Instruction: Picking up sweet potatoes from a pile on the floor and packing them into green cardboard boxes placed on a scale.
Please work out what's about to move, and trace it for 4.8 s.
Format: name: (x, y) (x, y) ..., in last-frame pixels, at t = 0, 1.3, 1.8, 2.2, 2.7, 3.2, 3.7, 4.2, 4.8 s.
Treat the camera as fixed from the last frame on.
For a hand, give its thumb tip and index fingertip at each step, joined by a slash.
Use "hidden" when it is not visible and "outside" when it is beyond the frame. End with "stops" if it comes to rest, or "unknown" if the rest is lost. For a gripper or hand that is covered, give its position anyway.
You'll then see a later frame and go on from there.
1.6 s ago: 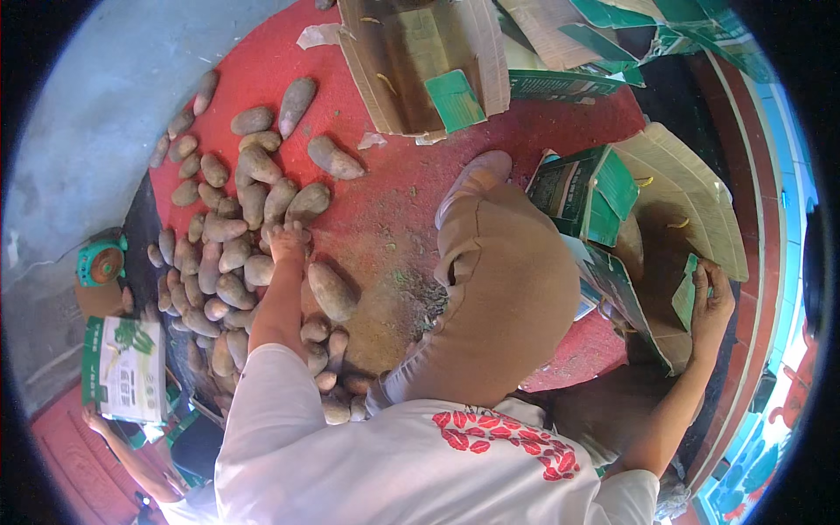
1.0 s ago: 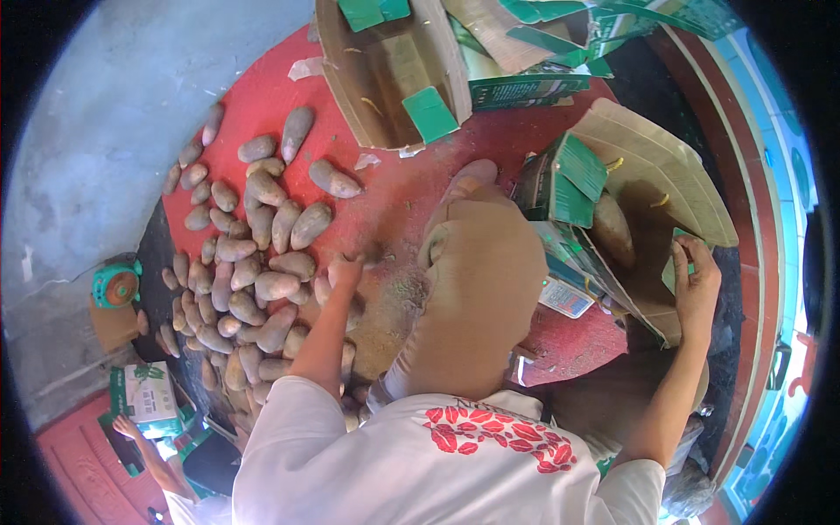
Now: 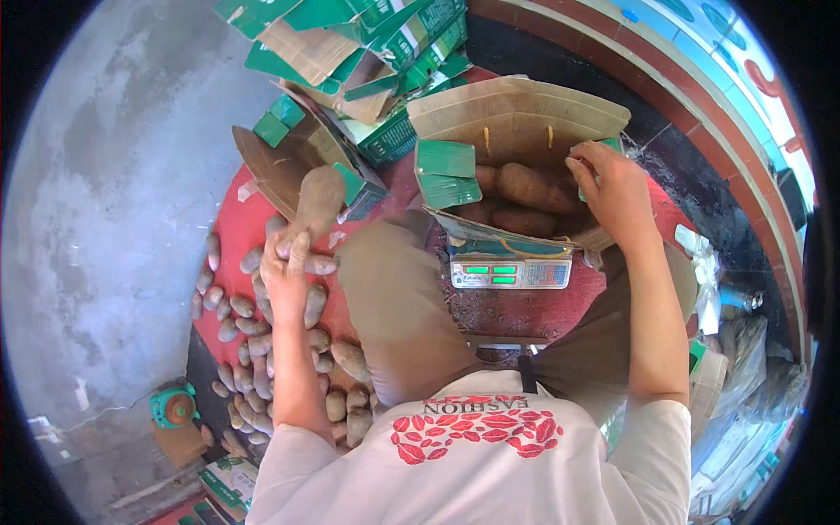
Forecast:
left hand: (307, 235)/(299, 233) (413, 162)/(408, 149) (405, 159)/(402, 150) (403, 152)/(404, 146) (401, 144)/(402, 138) (387, 140)/(387, 135) (379, 149)/(378, 145) (392, 149)/(389, 146) (415, 151)/(412, 143)
right hand: (577, 163)/(582, 159) (579, 166)/(586, 165) (576, 164)/(580, 161) (574, 166)/(579, 161) (569, 164)/(573, 160) (561, 157)/(567, 153) (571, 157)/(575, 153) (577, 159)/(582, 157) (574, 166)/(578, 162)

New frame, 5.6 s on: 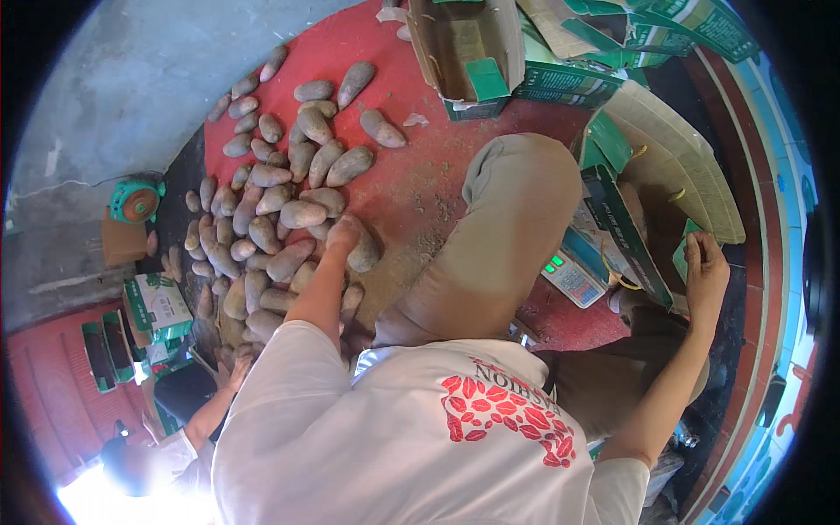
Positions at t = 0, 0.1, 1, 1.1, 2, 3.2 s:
long sweet potato: (323, 201) (323, 201) (323, 201) (320, 198) (358, 190) (645, 134)
left hand: (360, 225)/(353, 222) (357, 235)/(346, 226) (323, 222)/(320, 210) (323, 220)/(318, 213) (343, 180)/(329, 176) (619, 86)/(601, 60)
right hand: (694, 238)/(695, 237) (693, 238)/(694, 237) (706, 238)/(708, 239) (707, 238)/(709, 239) (693, 220)/(696, 220) (675, 251)/(672, 252)

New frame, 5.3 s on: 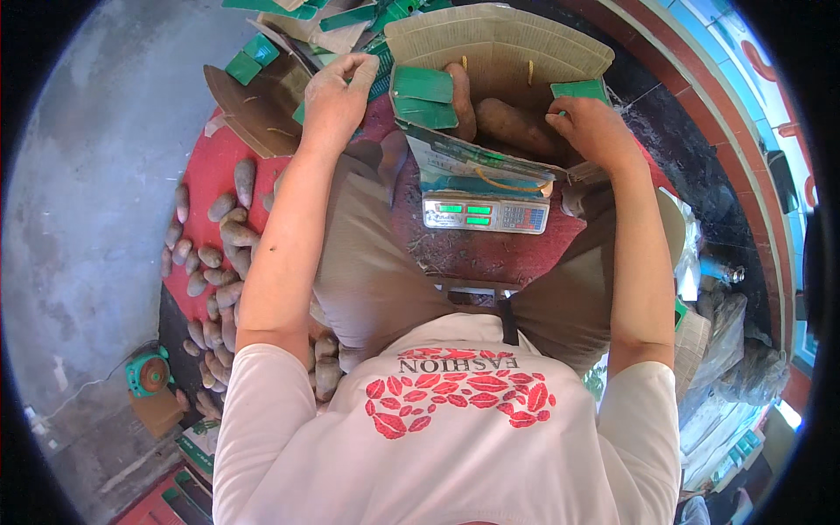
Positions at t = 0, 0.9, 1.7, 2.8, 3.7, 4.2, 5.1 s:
left hand: (375, 62)/(373, 61) (382, 60)/(378, 62) (383, 59)/(381, 63) (382, 60)/(379, 65) (388, 62)/(387, 64) (385, 66)/(384, 67) (388, 70)/(391, 71)
right hand: (554, 118)/(558, 117) (555, 119)/(559, 113) (554, 131)/(559, 124) (557, 130)/(558, 118) (550, 150)/(551, 144) (561, 145)/(568, 135) (639, 159)/(622, 169)

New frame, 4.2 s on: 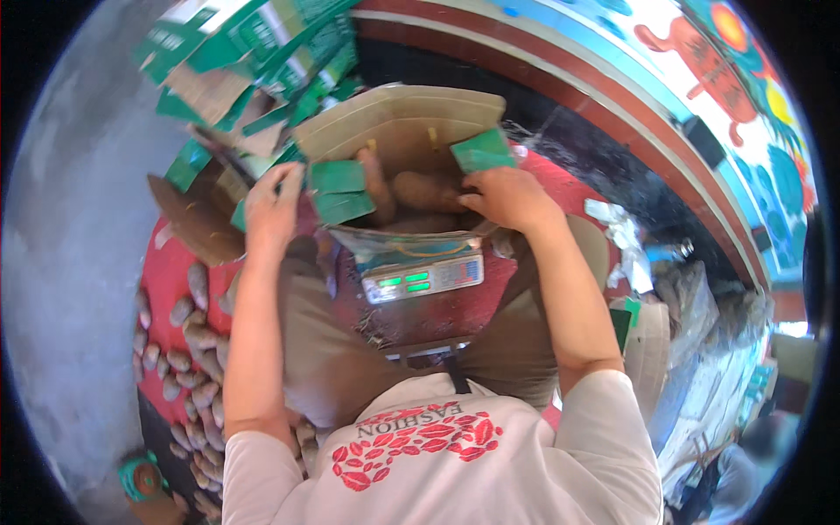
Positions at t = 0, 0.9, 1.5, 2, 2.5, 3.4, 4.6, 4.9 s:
left hand: (297, 171)/(298, 169) (302, 171)/(305, 170) (301, 168)/(304, 167) (301, 170)/(304, 169) (305, 165)/(308, 164) (315, 160)/(317, 160) (357, 165)/(352, 164) (351, 171)/(346, 170)
right hand: (468, 202)/(474, 190) (536, 196)/(524, 210) (634, 190)/(614, 193) (574, 295)/(576, 293) (584, 333)/(589, 332) (587, 232)/(580, 241) (614, 176)/(600, 182) (542, 138)/(535, 148)

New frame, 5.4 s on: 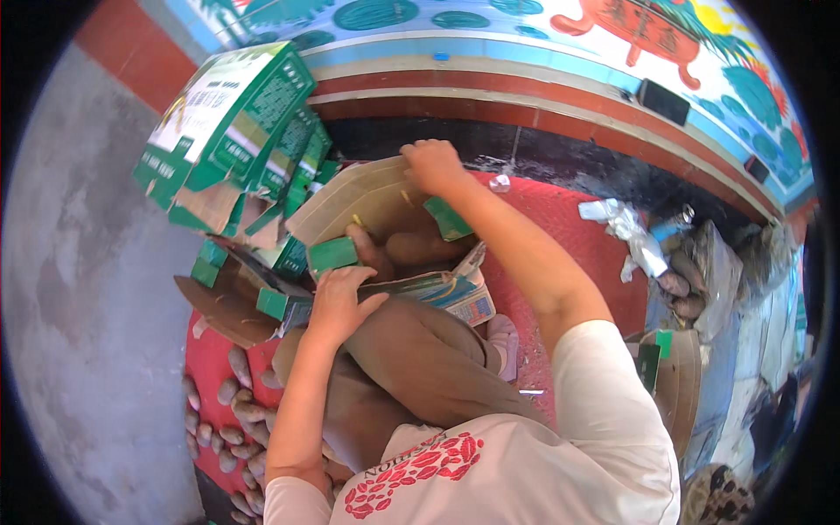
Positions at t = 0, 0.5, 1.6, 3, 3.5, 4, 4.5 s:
green cardboard box with yellow handles: (387, 236) (392, 239) (417, 233) (622, 335) stops
green and white cardboard box: (663, 374) (663, 374) (663, 374) (738, 340) (734, 315) (701, 238) (434, 199)
left hand: (384, 296)/(372, 276) (381, 288)/(370, 284) (396, 275)/(387, 275) (428, 228)/(427, 218) (364, 235)/(366, 235) (343, 242)/(347, 245) (336, 250)/(336, 246)
right hand: (413, 170)/(411, 157) (418, 185)/(418, 182) (464, 189)/(468, 191) (709, 312)/(723, 297) (734, 312)/(737, 308) (740, 249)/(743, 238) (506, 181)/(496, 171)

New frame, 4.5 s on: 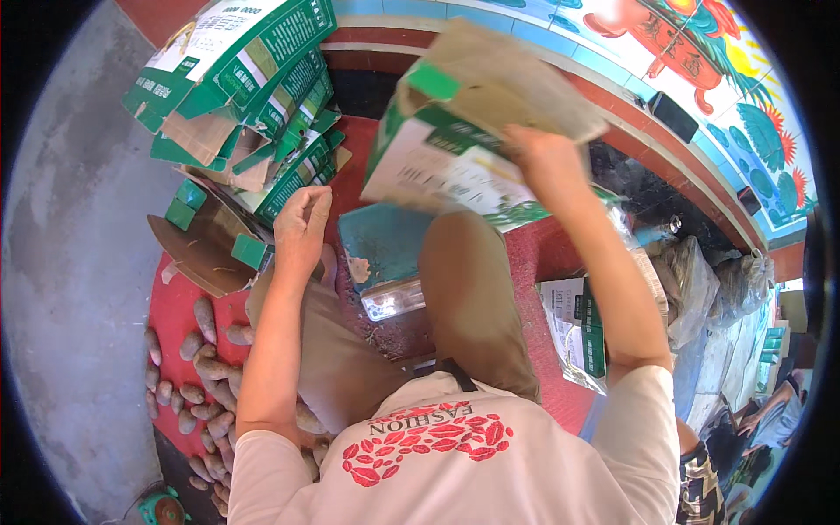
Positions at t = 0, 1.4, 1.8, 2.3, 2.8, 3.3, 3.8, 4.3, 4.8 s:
green and white cardboard box: (479, 138) (373, 210) (374, 206) (385, 198) (368, 204) (347, 216) (321, 231) (314, 230) (329, 228)
left hand: (330, 197)/(328, 193) (341, 217)/(331, 215) (351, 218)/(338, 215) (346, 230)/(331, 223) (360, 234)/(340, 227) (363, 261)/(362, 255) (356, 246)/(357, 248) (367, 244)/(364, 236) (232, 277)/(226, 268)
right hand: (519, 149)/(510, 138) (444, 235)/(449, 224) (435, 255)/(435, 236) (421, 219)/(415, 198) (442, 140)/(433, 123) (439, 130)/(441, 125) (425, 123)/(423, 114) (408, 251)/(390, 233) (416, 235)/(404, 229)

